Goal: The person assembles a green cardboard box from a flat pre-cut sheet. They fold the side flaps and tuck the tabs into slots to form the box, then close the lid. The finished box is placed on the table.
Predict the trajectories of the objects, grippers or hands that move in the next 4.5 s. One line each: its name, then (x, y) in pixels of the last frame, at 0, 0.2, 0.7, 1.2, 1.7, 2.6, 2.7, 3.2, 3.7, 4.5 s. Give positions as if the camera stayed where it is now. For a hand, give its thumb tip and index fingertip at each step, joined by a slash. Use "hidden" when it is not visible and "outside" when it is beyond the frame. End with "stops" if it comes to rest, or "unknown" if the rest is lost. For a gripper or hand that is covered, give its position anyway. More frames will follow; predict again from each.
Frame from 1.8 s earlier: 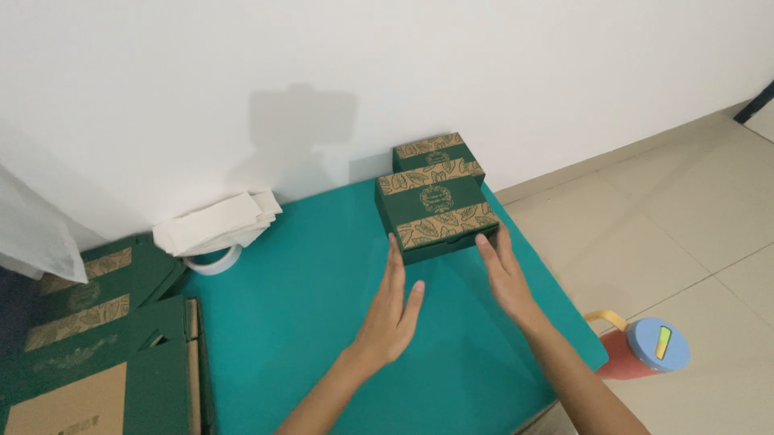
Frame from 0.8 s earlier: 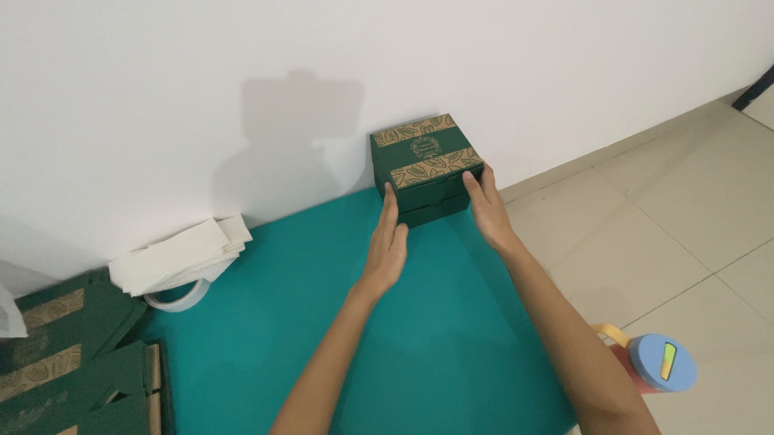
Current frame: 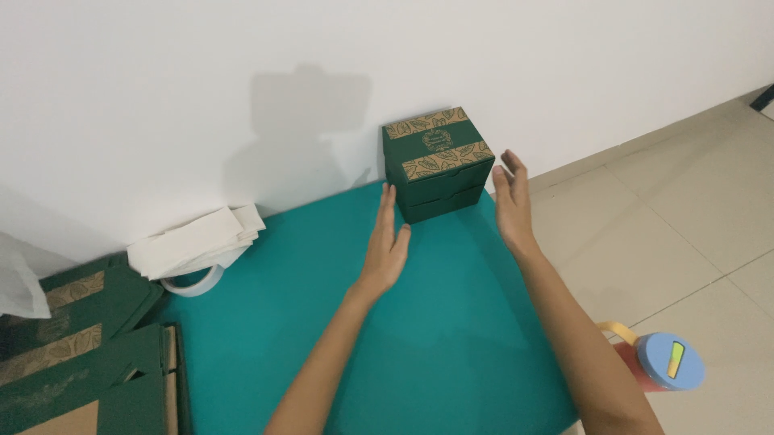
pre-cut green and brown cardboard sheet: (51, 405) (51, 405) (51, 405) (51, 405) (101, 387) (87, 390) (89, 387) (85, 390) (82, 386) (100, 412)
left hand: (405, 225)/(392, 184) (388, 260)/(383, 216) outside/(209, 415) outside outside outside outside outside outside outside
right hand: (498, 166)/(508, 152) (516, 192)/(512, 186) (446, 354)/(440, 352) (407, 422)/(398, 419) (394, 426)/(387, 420) (392, 434)/(385, 426) (389, 433)/(383, 427) outside outside (167, 410)/(134, 399)

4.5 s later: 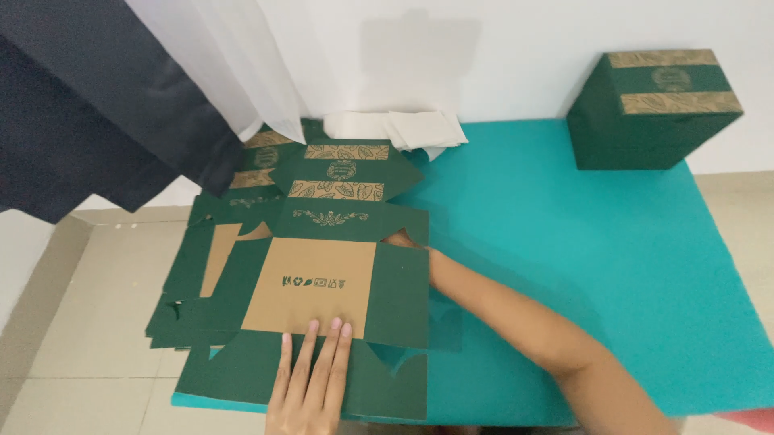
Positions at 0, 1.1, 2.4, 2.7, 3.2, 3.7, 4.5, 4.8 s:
pre-cut green and brown cardboard sheet: (324, 240) (382, 253) (521, 315) stops
pile of white paper napkins: (399, 130) (399, 130) (399, 130) (399, 130) (464, 161) (447, 157) (425, 143) (421, 145)
left hand: (344, 363)/(346, 329) (349, 380)/(336, 357) outside outside/(526, 398) outside/(518, 398) (531, 432)/(523, 398) (508, 405)/(516, 396) (517, 412)/(525, 396)
right hand: (374, 261)/(359, 241) (440, 219)/(460, 173) (577, 274)/(596, 248) (534, 215)/(532, 197) (535, 166)/(548, 158) (485, 169)/(461, 138) (426, 124)/(420, 116) (414, 132)/(411, 116)

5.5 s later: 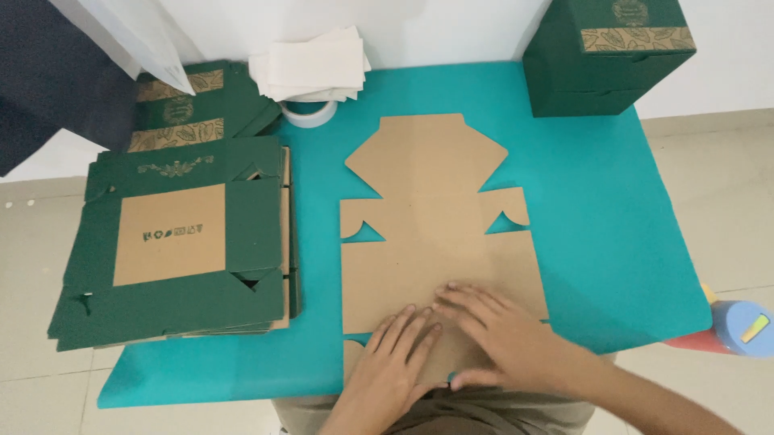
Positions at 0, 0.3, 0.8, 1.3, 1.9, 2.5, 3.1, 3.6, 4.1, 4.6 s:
pre-cut green and brown cardboard sheet: (435, 239) (436, 239) (434, 239) (435, 238) (435, 238) (436, 237) (436, 241) (440, 286) (439, 239) (434, 236)
left hand: (444, 385)/(439, 326) (428, 358)/(437, 320) (403, 323)/(408, 311) (404, 313)/(397, 283) (412, 310)/(404, 276) (451, 368)/(438, 306) (443, 347)/(427, 277) (404, 386)/(420, 340) (375, 246)/(374, 240) (375, 243)/(386, 214)
right hand: (447, 389)/(432, 306) (480, 344)/(453, 322) (485, 312)/(468, 302) (472, 310)/(462, 274) (471, 308)/(468, 272) (442, 383)/(447, 308) (464, 339)/(455, 286) (513, 372)/(477, 339) (499, 219)/(489, 229) (470, 230)/(466, 211)

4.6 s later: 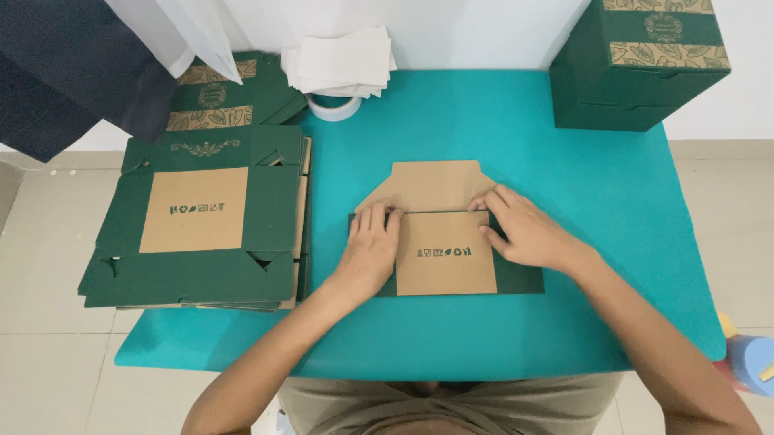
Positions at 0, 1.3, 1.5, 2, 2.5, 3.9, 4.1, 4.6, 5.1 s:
pre-cut green and brown cardboard sheet: (444, 236) (447, 249) (445, 250) (444, 255) (443, 254) (441, 252) (440, 253) (443, 250) (450, 249)
left hand: (386, 236)/(399, 209) (431, 250)/(439, 214) (441, 246)/(444, 208) (450, 262)/(447, 210) (452, 260)/(449, 208) (454, 260)/(447, 205) (453, 261)/(461, 218) (460, 272)/(465, 268) (399, 246)/(399, 254)
right hand: (480, 232)/(478, 213) (435, 285)/(466, 245) (428, 284)/(464, 248) (539, 249)/(537, 234) (514, 243)/(510, 240) (507, 311)/(505, 286) (499, 317)/(508, 276) (516, 256)/(510, 246) (561, 245)/(557, 230)

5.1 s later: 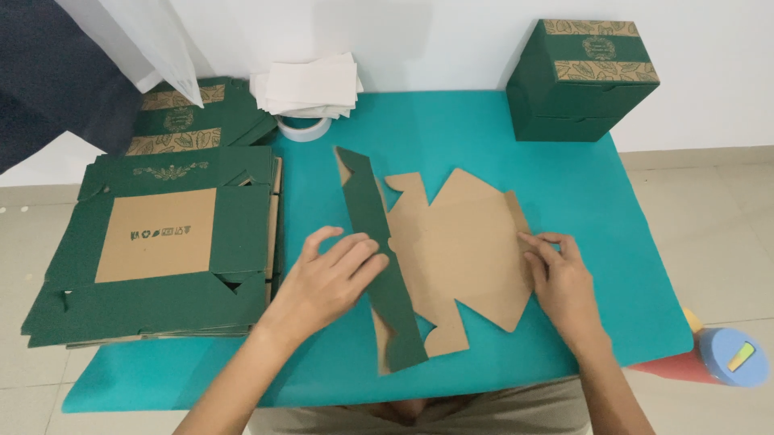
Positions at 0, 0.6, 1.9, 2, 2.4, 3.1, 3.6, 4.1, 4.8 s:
pre-cut green and brown cardboard sheet: (426, 261) (430, 248) (427, 240) (426, 242) (428, 240) stops
left hand: (373, 258)/(374, 267) (344, 269)/(353, 265) (457, 304)/(482, 277) (458, 305)/(481, 279) (460, 291)/(481, 266) (453, 286)/(474, 255) (452, 289)/(472, 259) (458, 322)/(455, 274) (437, 282)/(426, 258)
right hand: (533, 252)/(527, 238) (557, 248)/(539, 233) (525, 264)/(539, 246) (524, 264)/(539, 248) (506, 310)/(517, 267) (478, 318)/(479, 277) (518, 308)/(521, 268) (528, 291)/(528, 268) (480, 312)/(469, 289)

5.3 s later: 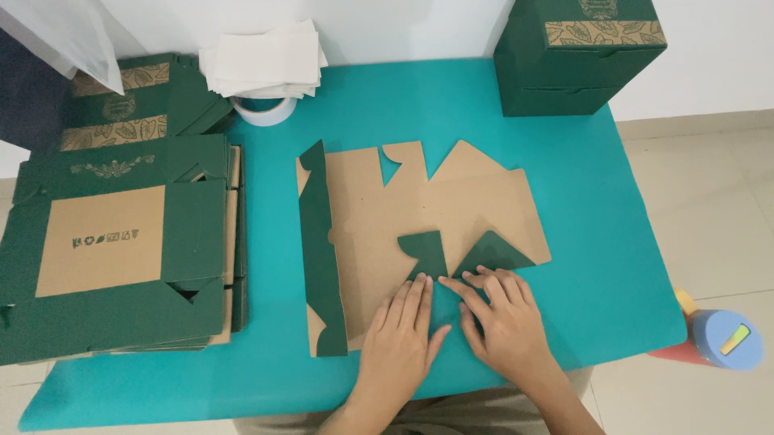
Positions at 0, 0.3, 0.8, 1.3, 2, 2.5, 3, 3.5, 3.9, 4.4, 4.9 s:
pre-cut green and brown cardboard sheet: (408, 232) (407, 232) (406, 233) (408, 233) (409, 234) (423, 236) (420, 237) stops
left hand: (451, 329)/(431, 281) (441, 315)/(430, 280) (445, 322)/(427, 278) (441, 331)/(415, 279) (392, 347)/(372, 286) (354, 303)/(352, 287) (361, 286)/(333, 248) (431, 344)/(409, 282) (432, 345)/(411, 282) (425, 343)/(396, 282) (411, 343)/(372, 284)
right hand: (459, 303)/(445, 277) (461, 305)/(444, 275) (458, 307)/(439, 278) (450, 305)/(437, 278) (477, 303)/(462, 276) (471, 315)/(474, 279) (446, 312)/(428, 283) (437, 317)/(426, 283) (432, 319)/(424, 282) (432, 318)/(423, 284) (425, 322)/(415, 284)

